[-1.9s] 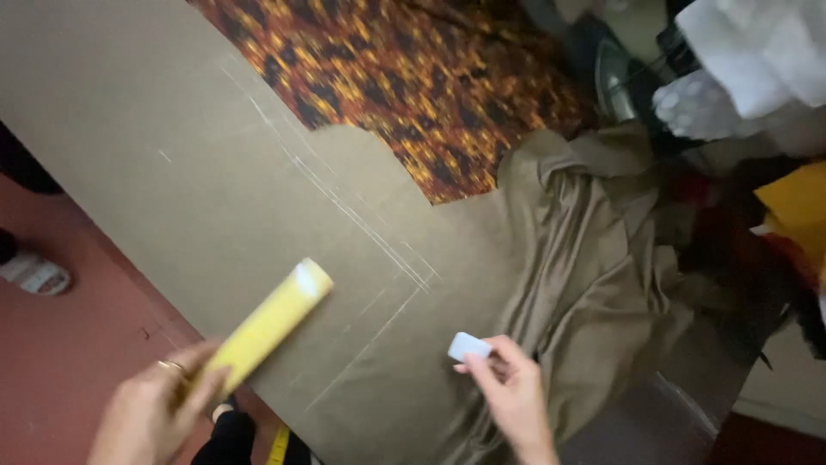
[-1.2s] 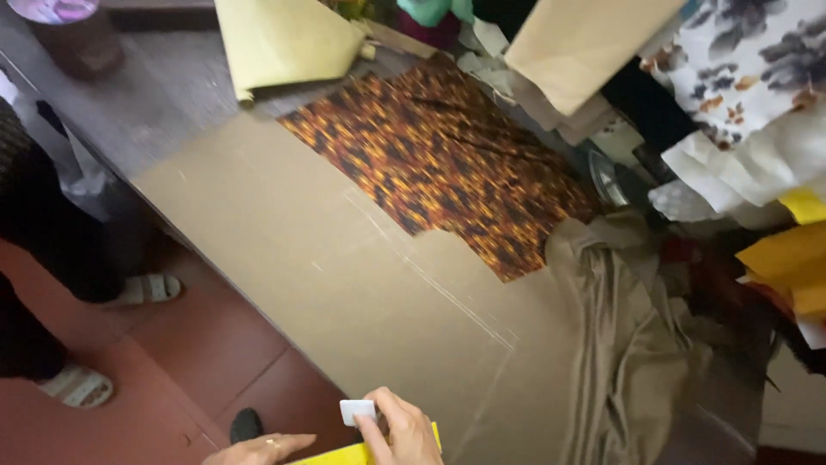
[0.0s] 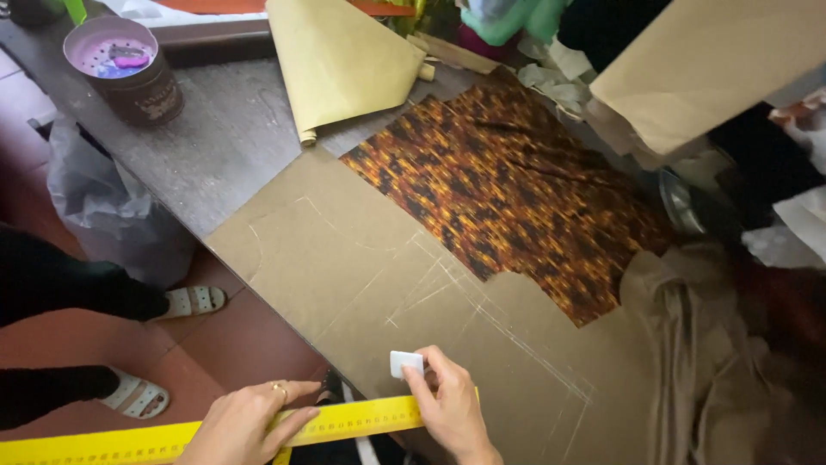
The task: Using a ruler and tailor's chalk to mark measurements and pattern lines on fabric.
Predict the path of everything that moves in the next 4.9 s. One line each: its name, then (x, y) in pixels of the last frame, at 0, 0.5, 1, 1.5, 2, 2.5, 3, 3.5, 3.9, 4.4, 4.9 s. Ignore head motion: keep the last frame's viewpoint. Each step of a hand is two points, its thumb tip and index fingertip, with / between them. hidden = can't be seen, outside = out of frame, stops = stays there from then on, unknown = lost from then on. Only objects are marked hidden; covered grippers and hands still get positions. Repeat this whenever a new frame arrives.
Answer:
yellow ruler: (226, 435) (222, 397) (162, 135) (74, 171) (157, 152) (161, 155) (138, 290) (145, 267) (163, 257) (160, 261) (152, 264)
white tailor's chalk: (407, 364) (425, 316) (300, 286) (251, 288) (309, 213) (331, 214) (295, 225) (322, 168) (309, 175) (304, 183) (301, 182)
left hand: (324, 416)/(324, 387) (354, 386)/(335, 377) (143, 107)/(128, 114) (59, 152)/(12, 123) (332, 317)/(350, 311) (194, 355)/(156, 370) (212, 289)/(216, 250) (205, 255)/(188, 258) (203, 255)/(188, 261) (211, 252)/(198, 255) (210, 250)/(199, 251)
right hand: (407, 370)/(413, 375) (426, 324)/(427, 327) (300, 286)/(289, 284) (248, 286)/(246, 286) (310, 213)/(313, 216) (330, 217)/(334, 220) (292, 225)/(297, 231) (322, 170)/(325, 172) (310, 177)/(306, 174) (304, 187)/(298, 179) (300, 185)/(296, 180)

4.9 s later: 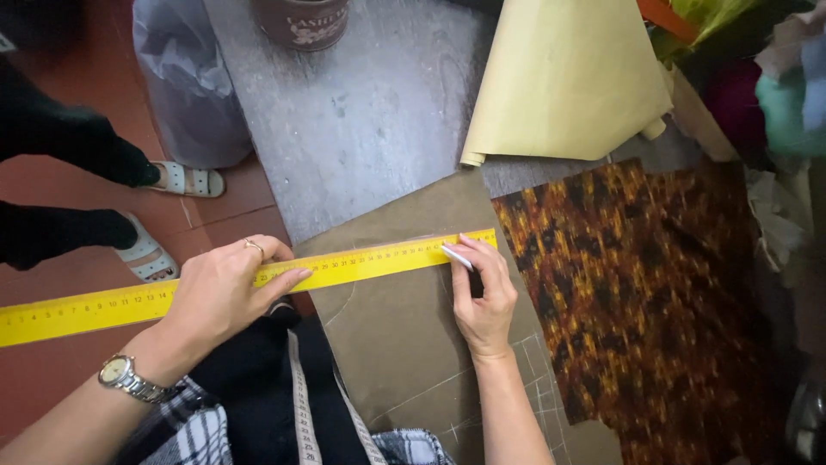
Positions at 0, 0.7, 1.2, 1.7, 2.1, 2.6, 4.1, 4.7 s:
white tailor's chalk: (457, 256) (455, 257) (455, 256) (457, 258) (457, 255) (460, 251) (457, 253) (444, 226)
left hand: (303, 279)/(290, 269) (303, 284)/(288, 272) (303, 280)/(285, 270) (303, 278)/(286, 270) (304, 272)/(284, 267) (308, 275)/(291, 269) (401, 307)/(413, 267) (397, 309)/(421, 262)
right hand: (453, 256)/(452, 251) (452, 258)/(451, 251) (453, 257)/(453, 252) (453, 258)/(452, 253) (455, 258)/(453, 246) (458, 256)/(457, 242) (456, 256)/(452, 246) (451, 224)/(454, 223)

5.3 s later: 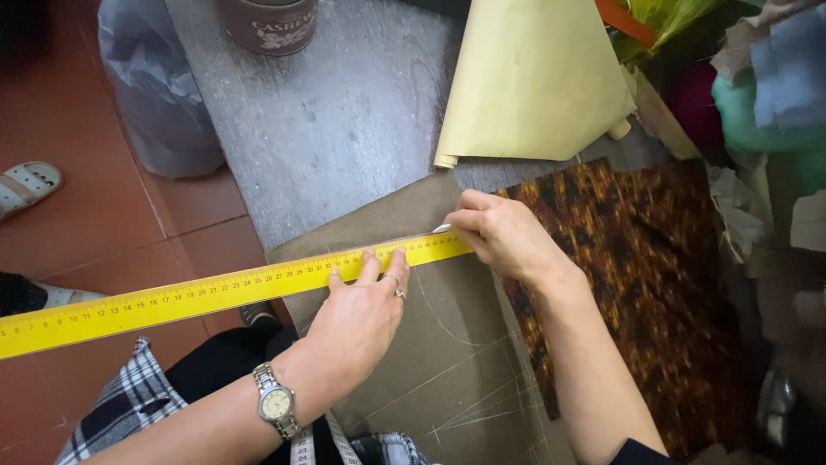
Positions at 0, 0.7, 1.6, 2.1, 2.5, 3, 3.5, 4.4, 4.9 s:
yellow ruler: (213, 294) (202, 295) (201, 294) (196, 296) (185, 302) (165, 269) (210, 346) (242, 361) (244, 361)
white tailor's chalk: (443, 229) (348, 246) (459, 220) (423, 248) (428, 251) (499, 318) (459, 319) (407, 378) (402, 379)
left hand: (375, 315)/(398, 272) (386, 313)/(394, 280) (377, 315)/(399, 277) (364, 302)/(372, 287) (216, 287)/(199, 298) (182, 261)/(162, 268) (233, 327)/(210, 338) (252, 336)/(212, 354) (254, 336)/(216, 351)
right hand: (453, 229)/(446, 225) (353, 249)/(354, 247) (467, 220)/(483, 231) (431, 258)/(427, 256) (430, 261)/(431, 259) (496, 328)/(497, 322) (458, 331)/(459, 318) (403, 384)/(404, 383) (397, 385)/(397, 383)

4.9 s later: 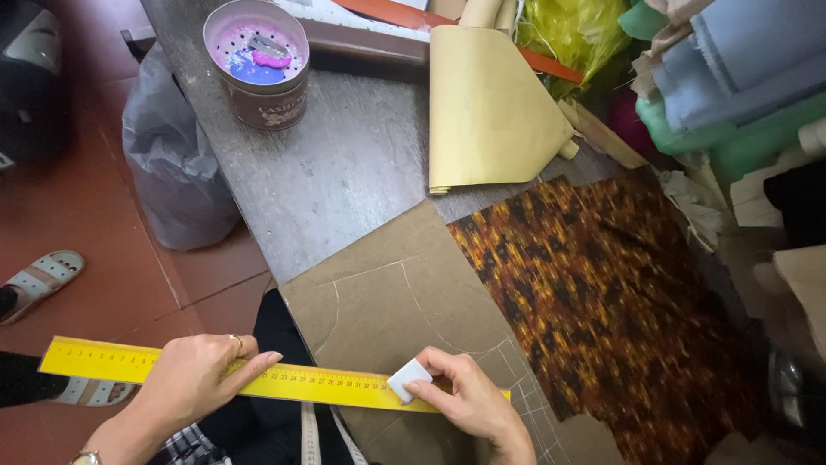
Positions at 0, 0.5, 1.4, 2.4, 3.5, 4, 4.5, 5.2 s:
yellow ruler: (271, 380) (273, 378) (292, 290) (60, 326) (230, 321) (233, 309) (236, 307) (228, 312)
white tailor's chalk: (409, 380) (407, 378) (418, 341) (466, 312) (455, 290) (464, 282) (466, 285) (464, 267)
left hand: (277, 361)/(245, 379) (276, 358)/(242, 380) (219, 298)/(227, 303) (50, 243)/(64, 246) (299, 292)/(310, 269) (295, 285)/(305, 260) (296, 286)/(307, 261) (301, 292)/(311, 264)
right hand: (406, 384)/(405, 385) (403, 381)/(404, 383) (415, 347)/(412, 344) (460, 314)/(457, 312) (458, 293)/(455, 278) (464, 286)/(471, 270) (462, 289)/(466, 281) (464, 269)/(468, 271)

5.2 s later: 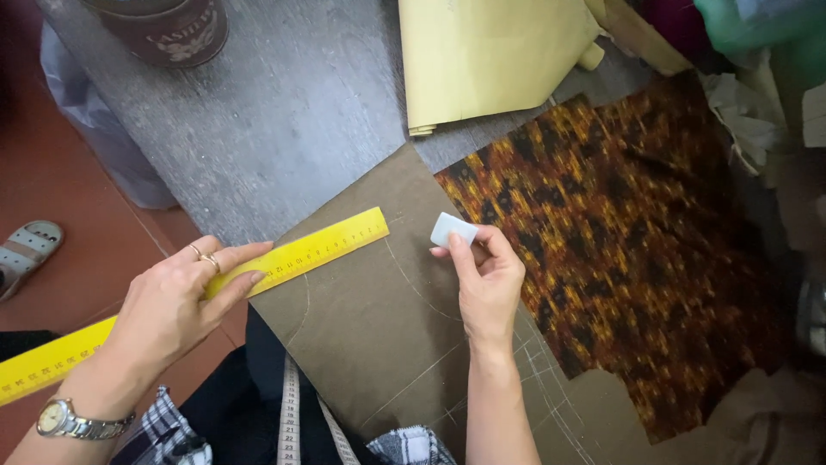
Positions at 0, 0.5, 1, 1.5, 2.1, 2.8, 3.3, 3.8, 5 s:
yellow ruler: (161, 316) (158, 317) (160, 314) (161, 313) (159, 316) (160, 345) (170, 359) (169, 362) (177, 357)
white tailor's chalk: (453, 232) (434, 216) (428, 213) (410, 218) (404, 218) (442, 243) (426, 243) (415, 245) (445, 276)
left hand: (254, 279)/(264, 240) (257, 277)/(264, 240) (254, 277)/(266, 239) (256, 278)/(263, 242) (259, 280)/(264, 243) (259, 305)/(267, 259) (271, 310)/(283, 273) (274, 311)/(283, 273) (239, 320)/(247, 278)
right hand: (453, 235)/(458, 237) (435, 222)/(437, 226) (429, 219)/(429, 219) (410, 221)/(415, 228) (402, 218)/(408, 227) (442, 244)/(444, 254) (427, 245)/(430, 253) (413, 246)/(417, 252) (447, 278)/(445, 285)

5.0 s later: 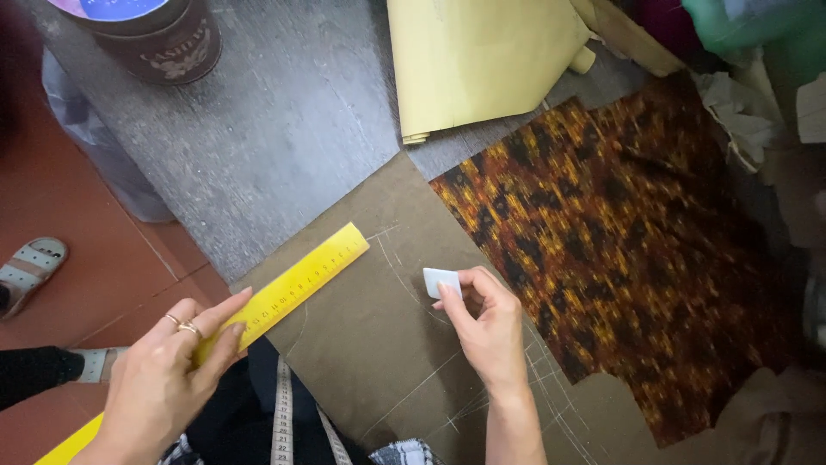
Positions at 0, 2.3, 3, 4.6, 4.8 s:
yellow ruler: (174, 372) (4, 276) (407, 325) (481, 315) (574, 310)
white tailor's chalk: (441, 283) (431, 294) (449, 407) (512, 401) (569, 390)
olive-brown fabric with chalk lines: (449, 390) (449, 390) (462, 377) (444, 359) (465, 366)
left hand: (237, 333)/(244, 291) outside (241, 285)/(243, 272) (296, 274)/(293, 271) (294, 276)/(292, 273)
right hand: (444, 286)/(442, 293) (438, 297)/(436, 295) (453, 416)/(464, 406) (514, 404)/(520, 408) (573, 394)/(567, 403)

